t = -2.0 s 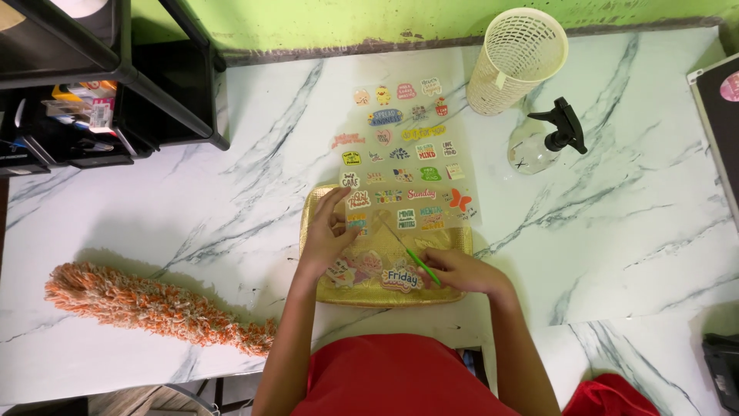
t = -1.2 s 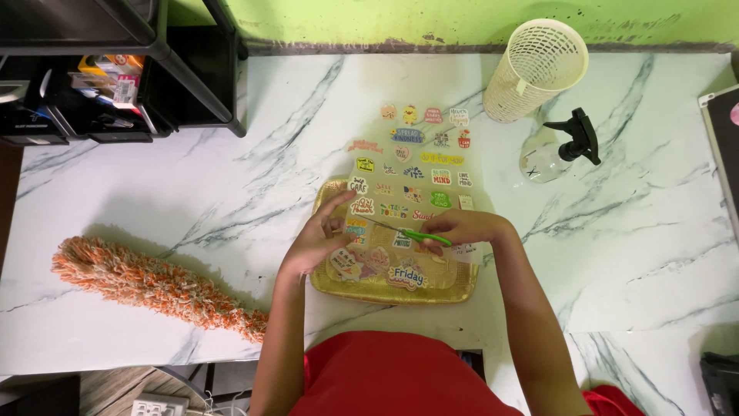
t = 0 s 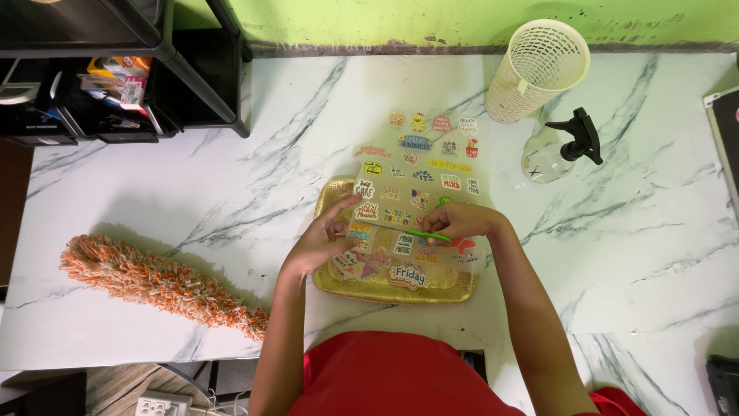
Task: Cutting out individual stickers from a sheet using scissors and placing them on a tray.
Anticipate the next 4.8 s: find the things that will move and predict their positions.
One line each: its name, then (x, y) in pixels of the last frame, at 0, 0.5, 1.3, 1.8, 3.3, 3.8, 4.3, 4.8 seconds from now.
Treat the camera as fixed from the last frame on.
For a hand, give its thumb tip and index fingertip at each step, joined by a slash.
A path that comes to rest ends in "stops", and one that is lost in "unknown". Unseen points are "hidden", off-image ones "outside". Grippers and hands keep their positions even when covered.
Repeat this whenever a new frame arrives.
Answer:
green-handled scissors: (409, 232) (405, 233) (412, 229) (444, 232) (431, 252) (427, 252) (429, 250) (430, 247)
translucent sticker sheet: (421, 176) (419, 177) (418, 180) (425, 184) (438, 156) (434, 163) stops
white sticker with dark green lettering: (404, 245) (401, 246) (405, 248) (409, 253) (416, 191) (414, 197) stops
pastel 'Mental health' sticker: (428, 251) (425, 252) (432, 253) (436, 256) (447, 192) (442, 200) stops
orange butterfly sticker: (463, 247) (460, 247) (467, 249) hidden (491, 181) (484, 190) (487, 193) (483, 200)
left hand: (358, 246)/(358, 198) (357, 247)/(356, 197) (361, 244)/(358, 204) (390, 246)/(393, 244) (414, 190)/(411, 189) (412, 197)/(410, 196) stops
right hand: (426, 245)/(433, 246) (423, 245)/(429, 246) (432, 244)/(434, 246) (455, 251)/(452, 253) (427, 267)/(423, 273) (425, 268)/(419, 275) (426, 264)/(420, 271) (427, 261)/(424, 269)

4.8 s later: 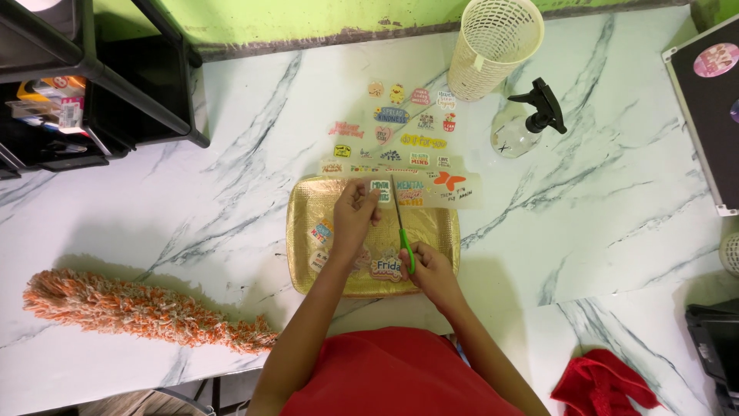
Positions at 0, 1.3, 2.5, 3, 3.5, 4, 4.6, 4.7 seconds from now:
green-handled scissors: (404, 236) (402, 221) (381, 217) (380, 209) (390, 214) (400, 229) (402, 250) (403, 259)
translucent sticker sheet: (397, 151) (372, 158) (376, 161) (371, 164) (374, 162) (385, 160) (393, 145) (393, 144)
white sticker with dark green lettering: (380, 191) (350, 216) (339, 219) (327, 217) (309, 206) stops
pastel 'Mental health' sticker: (410, 193) (372, 224) (359, 231) (355, 232) (358, 230) (376, 228) (388, 188) (388, 188)
orange butterfly sticker: (450, 183) (404, 225) (391, 238) (389, 236) (391, 235) (409, 225) (422, 194) (422, 192)
left hand: (378, 191)/(377, 188) (348, 217)/(332, 195) (338, 222)/(321, 198) (328, 219)/(312, 197) (337, 226)/(332, 220) (371, 223)/(362, 220) (380, 180)/(375, 182) (379, 179)/(374, 181)
right hand: (403, 251)/(402, 259) (416, 231)/(425, 239) (396, 225)/(400, 234) (394, 218)/(403, 226) (400, 228)/(406, 234) (407, 246)/(403, 252) (408, 266)/(402, 277) (410, 272)/(404, 286)

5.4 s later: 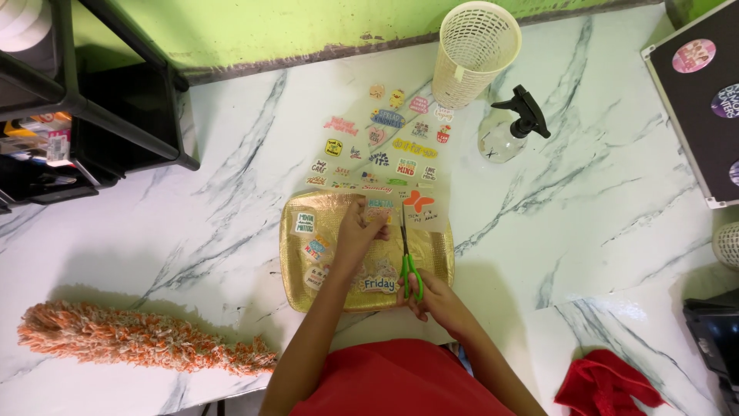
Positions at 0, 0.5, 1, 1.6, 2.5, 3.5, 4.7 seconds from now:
green-handled scissors: (408, 259) (411, 262) (407, 267) (408, 274) (404, 303) (399, 292) (397, 285)
translucent sticker sheet: (382, 155) (383, 155) (385, 159) (385, 164) (385, 175) (378, 176) (375, 176)
pastel 'Mental health' sticker: (380, 208) (387, 208) (391, 213) (393, 224) (389, 243) stops
orange butterfly sticker: (419, 202) (428, 203) (431, 207) (433, 217) (425, 237) stops
left hand: (386, 213)/(378, 203) (392, 213)/(384, 205) (395, 220)/(386, 212) (397, 232)/(388, 221) (391, 252)/(383, 240) stops
right hand: (411, 272)/(400, 285) (413, 274)/(399, 286) (407, 282)/(398, 291) (410, 287)/(398, 298) (406, 317)/(389, 325) (399, 307)/(388, 316) (399, 300)/(386, 310)

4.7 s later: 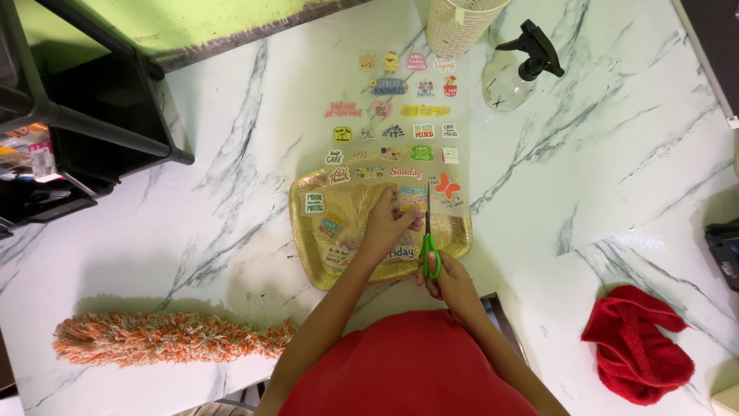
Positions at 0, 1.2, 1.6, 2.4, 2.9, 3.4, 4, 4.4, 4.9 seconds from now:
green-handled scissors: (428, 239) (426, 232) (425, 226) (419, 207) (414, 204) (408, 199) (402, 197) (412, 205) (430, 199)
translucent sticker sheet: (394, 131) (391, 129) (382, 128) (359, 133) stops
pastel 'Mental health' sticker: (411, 198) (402, 193) (390, 194) (360, 204) (362, 205) (362, 204) (363, 207) (361, 220) hidden
orange butterfly sticker: (448, 187) (441, 185) (429, 186) (396, 198) (393, 202) (392, 201) (396, 206) stops
left hand: (417, 207)/(410, 196) (407, 204)/(401, 192) (392, 205)/(387, 192) (362, 215)/(347, 194) (354, 207)/(347, 195) (354, 209)/(346, 196) (356, 211)/(348, 199) (354, 218)/(348, 208) (381, 213)/(374, 204)
right hand: (433, 253)/(420, 265) (428, 248)/(420, 259) (433, 238)/(426, 252) (437, 214)/(437, 225) (431, 208)/(437, 217) (423, 204)/(440, 209) (415, 201)/(427, 207) (426, 211)/(437, 218) (445, 211)/(443, 220)

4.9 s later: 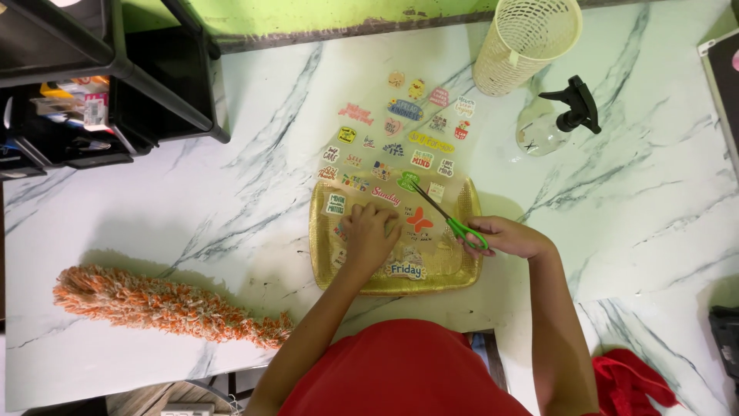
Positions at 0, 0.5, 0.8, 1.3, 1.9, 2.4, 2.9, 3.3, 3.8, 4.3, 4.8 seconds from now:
green-handled scissors: (453, 223) (469, 225) (460, 240) (438, 249) (419, 239) (414, 237) (412, 233) (412, 232) (411, 229) (410, 225) (419, 224)
translucent sticker sheet: (395, 148) (395, 142) (383, 137) (372, 135) (370, 136) (365, 133) (362, 137) (368, 138) (370, 140) (376, 143) (379, 152)
orange butterfly sticker: (419, 222) (411, 209) (383, 203) (365, 201) (362, 204) (357, 203) (358, 207) (362, 209) (364, 213) (368, 216) (365, 226)
left hand: (400, 227)/(395, 216) (393, 209)/(389, 203) (365, 199)/(362, 191) (363, 212)/(346, 191) (358, 214)/(341, 192) (354, 213)/(337, 192) (357, 218)/(339, 196) (362, 221)/(346, 198) (364, 226)/(350, 202) (367, 226)/(352, 201) (356, 226)/(340, 195)
right hand: (466, 238)/(461, 246) (480, 240)/(483, 251) (475, 254)/(474, 263) (446, 262)/(455, 271) (432, 248)/(442, 262) (424, 248)/(428, 263) (421, 243)/(425, 257) (421, 243)/(427, 256) (421, 239)/(425, 253) (420, 235)/(422, 246) (434, 231)/(441, 239)

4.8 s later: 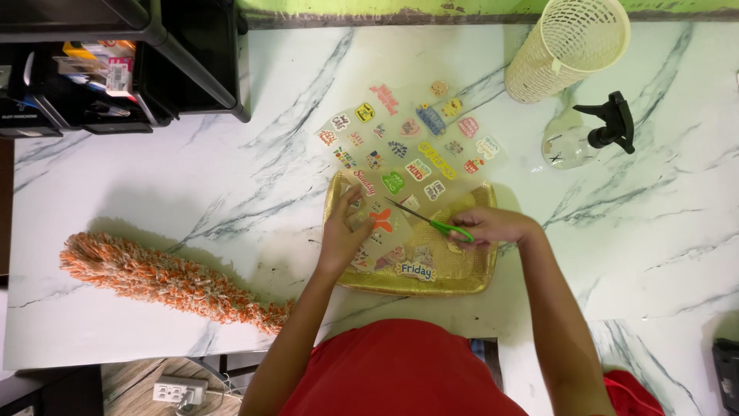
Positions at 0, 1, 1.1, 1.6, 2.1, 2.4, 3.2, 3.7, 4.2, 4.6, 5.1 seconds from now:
green-handled scissors: (435, 224) (433, 195) (433, 194) (429, 191) (427, 191) (425, 192) (442, 224) (418, 252) (411, 255) (410, 243) (410, 245)
translucent sticker sheet: (403, 147) (411, 154) (410, 153) (408, 152) (409, 152) (412, 155) (417, 161) (418, 163) stops
left hand: (372, 220)/(359, 186) (369, 226)/(363, 186) (368, 226)/(362, 186) (367, 223)/(361, 184) (368, 227)/(363, 186) (369, 227)/(363, 186) (373, 220)/(371, 197) (368, 209)/(366, 199) (374, 206)/(374, 201) (376, 207)/(375, 202) (374, 200)/(370, 190)
right hand: (450, 233)/(455, 242) (454, 199)/(460, 203) (454, 198)/(459, 201) (448, 194)/(458, 197) (446, 194)/(452, 197) (441, 194)/(449, 198) (458, 240)/(457, 246) (424, 271)/(426, 279) (415, 270)/(410, 279) (414, 256)/(409, 268) (416, 259)/(416, 273)

